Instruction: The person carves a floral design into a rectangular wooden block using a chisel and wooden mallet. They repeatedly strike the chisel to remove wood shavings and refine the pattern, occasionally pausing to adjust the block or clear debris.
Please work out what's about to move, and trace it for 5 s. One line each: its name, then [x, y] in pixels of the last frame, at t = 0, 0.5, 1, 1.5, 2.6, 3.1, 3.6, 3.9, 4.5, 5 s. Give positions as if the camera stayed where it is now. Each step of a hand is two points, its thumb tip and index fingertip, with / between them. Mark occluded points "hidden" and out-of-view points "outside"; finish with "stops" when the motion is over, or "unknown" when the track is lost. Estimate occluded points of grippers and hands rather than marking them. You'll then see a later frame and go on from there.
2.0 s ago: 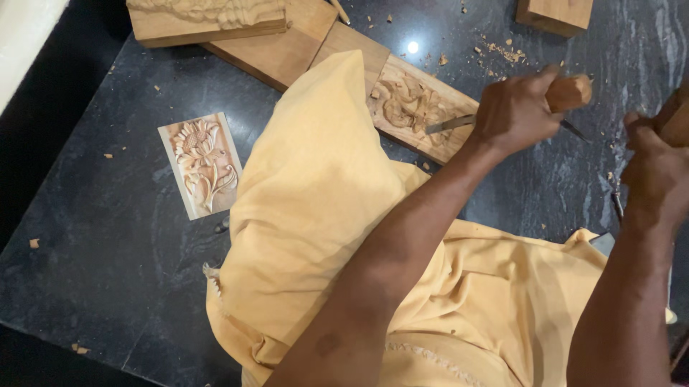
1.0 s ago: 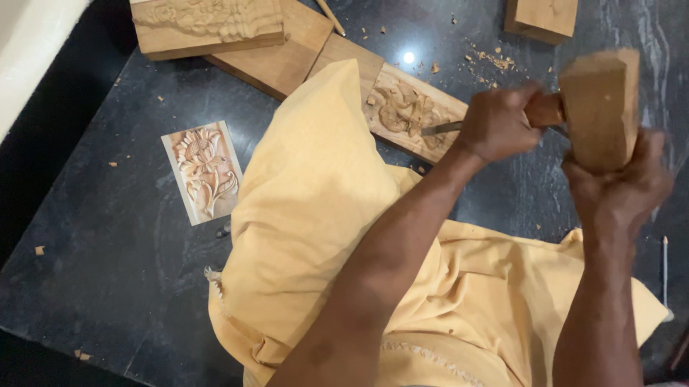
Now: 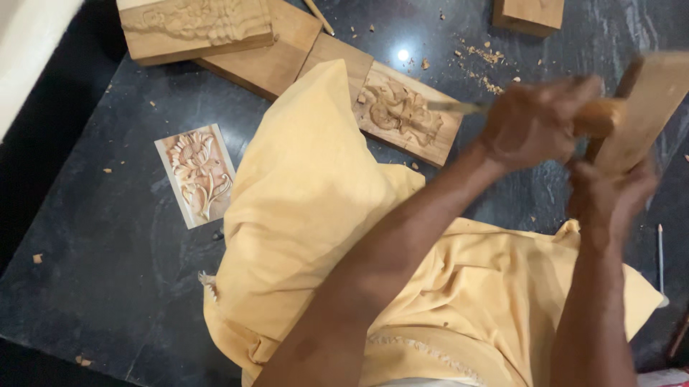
wooden-handled chisel: [525, 112] [501, 161] [500, 177] [496, 178] [498, 180] [498, 189] [504, 188] stops
flat wooden mallet: [635, 124] [580, 220] [580, 228] [581, 232] [595, 237] [611, 236] [633, 251] [626, 249] [628, 225] [620, 234]
left hand: [587, 112]/[581, 93] [537, 182]/[555, 156] [548, 198]/[558, 164] [542, 192]/[547, 169] [539, 195]/[548, 174] [533, 203]/[548, 180] [543, 208]/[558, 184] [542, 199]/[556, 178] [535, 199]/[551, 176] [538, 210]/[556, 180]
right hand: [574, 157]/[611, 132] [543, 224]/[555, 225] [539, 235]/[554, 234] [538, 239]/[553, 238] [546, 246]/[566, 244] [548, 253]/[588, 243] [572, 260]/[609, 252] [565, 260]/[599, 252] [564, 243]/[601, 228] [561, 252]/[603, 239]

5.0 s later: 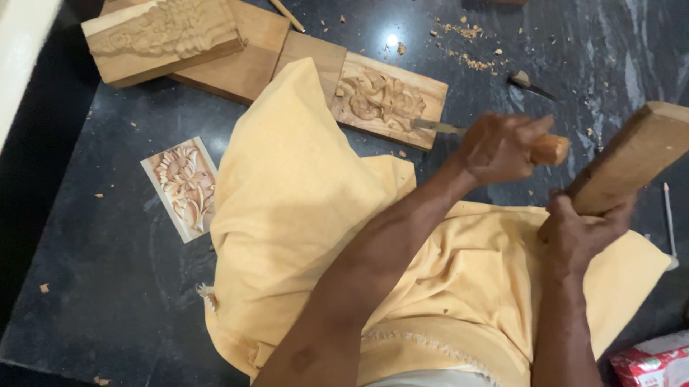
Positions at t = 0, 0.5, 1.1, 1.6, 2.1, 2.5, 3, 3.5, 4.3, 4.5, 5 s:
wooden-handled chisel: [492, 138] [490, 135] [487, 135] [475, 128] [488, 133] [477, 128] [492, 129] [490, 125] [482, 121] [482, 120] [476, 117]
flat wooden mallet: [619, 169] [630, 175] [602, 161] [593, 163] [632, 172] [573, 161] [625, 163] [631, 163] [577, 146] [591, 144] [569, 140]
left hand: [530, 155]/[546, 120] [536, 146]/[545, 117] [526, 148]/[544, 116] [513, 141]/[527, 114] [534, 148]/[543, 115] [531, 147]/[531, 116] [536, 150]/[546, 114] [535, 147]/[546, 108] [521, 138]/[539, 100] [522, 134]/[537, 98] [515, 133]/[533, 94]
right hand: [557, 197]/[601, 177] [568, 201]/[616, 185] [549, 193]/[597, 169] [543, 192]/[593, 166] [566, 196]/[619, 181] [540, 191]/[585, 172] [557, 193]/[605, 178] [559, 189]/[610, 176] [539, 180]/[583, 157] [538, 178]/[587, 156] [531, 172]/[577, 156]

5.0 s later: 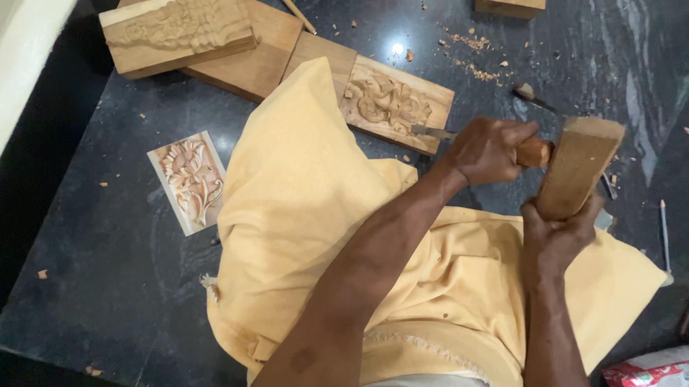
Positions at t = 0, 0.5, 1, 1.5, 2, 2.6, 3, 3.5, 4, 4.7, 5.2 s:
wooden-handled chisel: [483, 142] [495, 136] [484, 136] [476, 130] [479, 126] [480, 119] [482, 110] [491, 114] [485, 106] [484, 94] [486, 94]
flat wooden mallet: [574, 172] [598, 175] [600, 178] [569, 159] [588, 151] [589, 129] [589, 110] [644, 130] [594, 87] [595, 56] [649, 94]
left hand: [521, 160]/[540, 124] [526, 152]/[546, 117] [531, 152]/[537, 116] [523, 145]/[529, 111] [520, 140]/[531, 103] [520, 124]/[530, 92] [521, 114]/[527, 79] [530, 118]/[540, 80] [524, 101]/[533, 61] [529, 84]/[526, 45] [524, 88]/[529, 42]
right hand: [535, 200]/[580, 188] [536, 196]/[581, 191] [535, 198]/[584, 191] [527, 188]/[578, 176] [535, 178]/[584, 167] [545, 163]/[596, 138] [552, 152]/[602, 120] [591, 143]/[623, 132] [568, 130]/[615, 106] [576, 107]/[612, 68] [600, 112]/[622, 109]

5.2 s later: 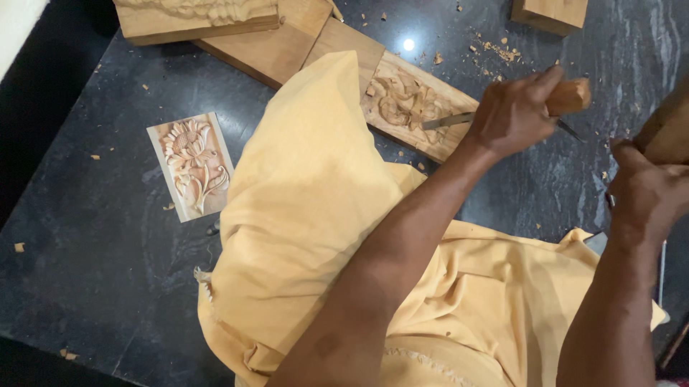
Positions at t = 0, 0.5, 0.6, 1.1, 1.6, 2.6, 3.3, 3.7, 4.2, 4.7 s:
wooden-handled chisel: [507, 109] [501, 99] [502, 99] [522, 118] [507, 107] [504, 89] [510, 94] [508, 89] [508, 96] [504, 93]
flat wooden mallet: [668, 131] [665, 68] [656, 62] [681, 116] [650, 71] [621, 45] outside [681, 61] [673, 64] [651, 47]
left hand: [545, 108]/[559, 63] [551, 93]/[550, 61] [551, 95]/[547, 62] [576, 119]/[583, 77] [553, 101]/[555, 68] [550, 79]/[549, 40] [555, 92]/[557, 39] [552, 83]/[554, 41] [555, 92]/[558, 39] [548, 84]/[549, 54]
right hand: [617, 142]/[638, 142] [629, 125]/[633, 109] [607, 126]/[626, 97] [631, 137]/[664, 125] [617, 130]/[670, 88] [621, 103]/[665, 65] [651, 124]/[680, 107] [644, 125]/[658, 125] [630, 126]/[666, 106] [616, 117]/[656, 79]

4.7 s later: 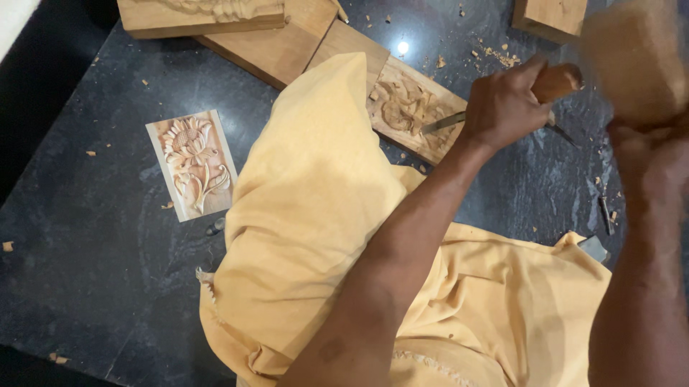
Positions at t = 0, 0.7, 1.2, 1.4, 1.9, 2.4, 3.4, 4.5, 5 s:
wooden-handled chisel: [503, 103] [504, 114] [550, 161] [528, 159] [533, 191] [509, 195] [503, 182] [494, 180] [504, 193]
flat wooden mallet: [639, 67] [680, 100] [639, 200] [607, 235] [595, 229] [612, 251] [603, 254] [627, 207] [612, 241]
left hand: [544, 96]/[546, 68] [549, 112]/[555, 71] [616, 185]/[624, 156] [570, 177]/[594, 156] [567, 233]/[602, 202] [546, 228]/[563, 203] [548, 201]/[553, 183] [538, 195]/[547, 169] [548, 212]/[558, 183]
right hand: [606, 130]/[643, 96] [620, 145]/[677, 122] [575, 215]/[598, 202] [557, 239]/[571, 239] [553, 232]/[562, 226] [558, 253]/[579, 254] [551, 259]/[577, 257] [575, 235]/[608, 223] [572, 232]/[594, 234]

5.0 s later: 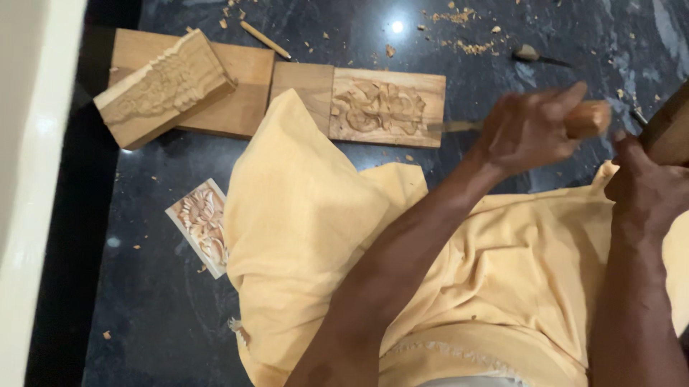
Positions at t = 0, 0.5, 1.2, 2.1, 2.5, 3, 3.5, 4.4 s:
wooden-handled chisel: [519, 123] [496, 112] [491, 106] [487, 106] [485, 113] [484, 114] [481, 112] [481, 128]
flat wooden mallet: [670, 129] [660, 120] [657, 130] [644, 79] [605, 77] [610, 94] [634, 99] [598, 130]
left hand: [576, 125]/[576, 89] [555, 109]/[550, 64] [549, 100]/[545, 57] [533, 100]/[540, 59] [525, 107]/[536, 84] [527, 112]/[536, 77] [531, 107]/[540, 79] [532, 138]/[545, 97]
right hand: [615, 137]/[647, 129] [593, 158]/[644, 142] [592, 150]/[633, 141] [589, 97]/[620, 70] [585, 128]/[613, 106] [571, 146]/[612, 113] [575, 149]/[616, 119] [575, 165]/[637, 136]

